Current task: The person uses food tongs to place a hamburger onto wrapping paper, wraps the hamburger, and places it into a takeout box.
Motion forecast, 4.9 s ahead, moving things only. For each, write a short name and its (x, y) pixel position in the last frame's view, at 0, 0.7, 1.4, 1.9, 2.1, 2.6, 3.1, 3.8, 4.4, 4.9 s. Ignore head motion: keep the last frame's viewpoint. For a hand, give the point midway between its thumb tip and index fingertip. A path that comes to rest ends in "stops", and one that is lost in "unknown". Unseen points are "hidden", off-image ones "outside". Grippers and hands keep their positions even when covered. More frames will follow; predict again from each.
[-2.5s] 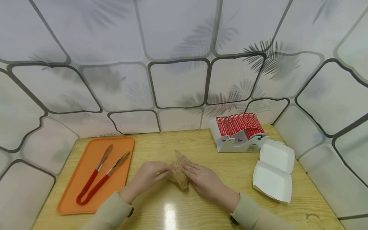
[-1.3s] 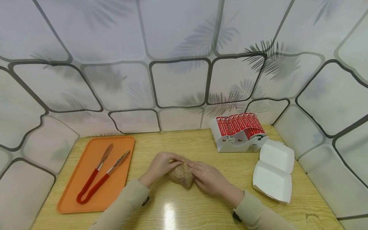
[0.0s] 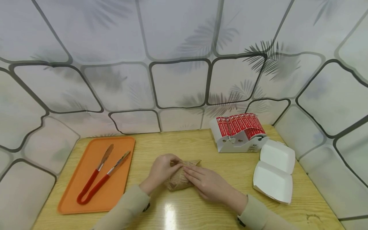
hamburger wrapped in brown paper: (180, 176) (184, 173) (185, 171) stops
red sealing sticker: (221, 127) (221, 127) (221, 127) (221, 127) (221, 127) (221, 127) (220, 122) (221, 121) (222, 119) (223, 118)
left hand: (182, 163) (183, 173) (182, 182) (185, 180) stops
right hand: (189, 179) (190, 178) (193, 174) (193, 172) (194, 167) (210, 134) (217, 119) (219, 118) (221, 117) (221, 117)

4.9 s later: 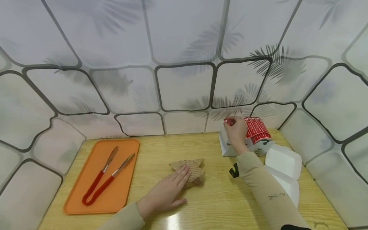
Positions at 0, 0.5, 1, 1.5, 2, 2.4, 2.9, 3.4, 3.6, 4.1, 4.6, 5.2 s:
red sealing sticker: (227, 121) (225, 121) (211, 124) (198, 134) (186, 154) (180, 159) (180, 162) stops
right hand: (226, 120) (224, 119) (210, 124) (198, 132) (183, 151) (178, 157) (177, 160) (178, 160) (178, 158) (186, 157) (188, 166) (186, 168)

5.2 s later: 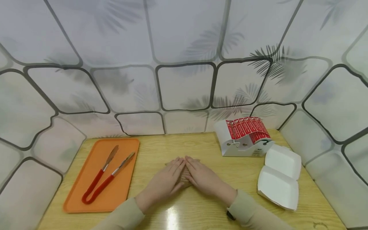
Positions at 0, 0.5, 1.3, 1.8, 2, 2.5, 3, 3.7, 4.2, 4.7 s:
right hand: (186, 168) (185, 167) (185, 167) (185, 167) (185, 167) (189, 164) (216, 157) (262, 152) (283, 161) (302, 172)

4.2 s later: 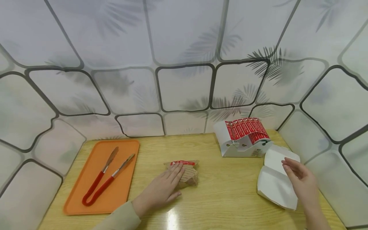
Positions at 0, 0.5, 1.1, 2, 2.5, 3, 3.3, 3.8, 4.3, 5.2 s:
white clamshell takeout box: (279, 176) (279, 176) (279, 176) (278, 177) (282, 177) (290, 172) (295, 165) (284, 150) (259, 142) (226, 149)
right hand: (282, 161) (301, 171) (302, 182) (294, 186) (301, 187) (308, 180) (313, 173) (304, 159) (277, 148) (242, 152)

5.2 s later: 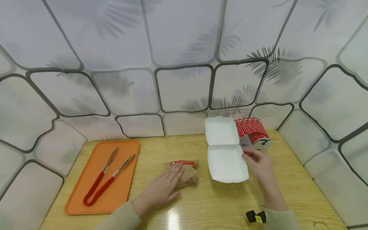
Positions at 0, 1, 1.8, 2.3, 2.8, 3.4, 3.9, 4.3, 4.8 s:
hamburger wrapped in brown paper: (185, 173) (182, 174) (180, 174) (179, 174) (177, 175) (176, 174) (176, 171) (186, 168) (204, 171)
red sealing sticker: (182, 163) (180, 163) (178, 164) (181, 164) (179, 163) (178, 164) (178, 161) (187, 158) (205, 160)
white clamshell takeout box: (225, 149) (211, 162) (208, 168) (207, 166) stops
left hand: (182, 180) (179, 180) (178, 181) (174, 174) (172, 172) (172, 174) (171, 171) (181, 168) (198, 170)
right hand: (242, 152) (227, 164) (225, 169) (205, 163) (184, 169) (182, 173) (181, 170) (191, 168) (208, 170)

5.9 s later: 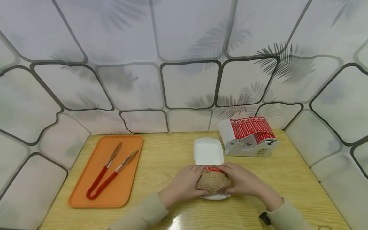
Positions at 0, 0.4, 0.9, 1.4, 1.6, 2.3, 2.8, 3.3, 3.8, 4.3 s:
left hand: (206, 178) (202, 178) (203, 178) (202, 176) (200, 178) (202, 183) (201, 182) (200, 179) (193, 167) (190, 159)
right hand: (220, 179) (217, 179) (217, 179) (215, 180) (215, 181) (216, 179) (213, 179) (215, 177) (224, 167) (222, 159)

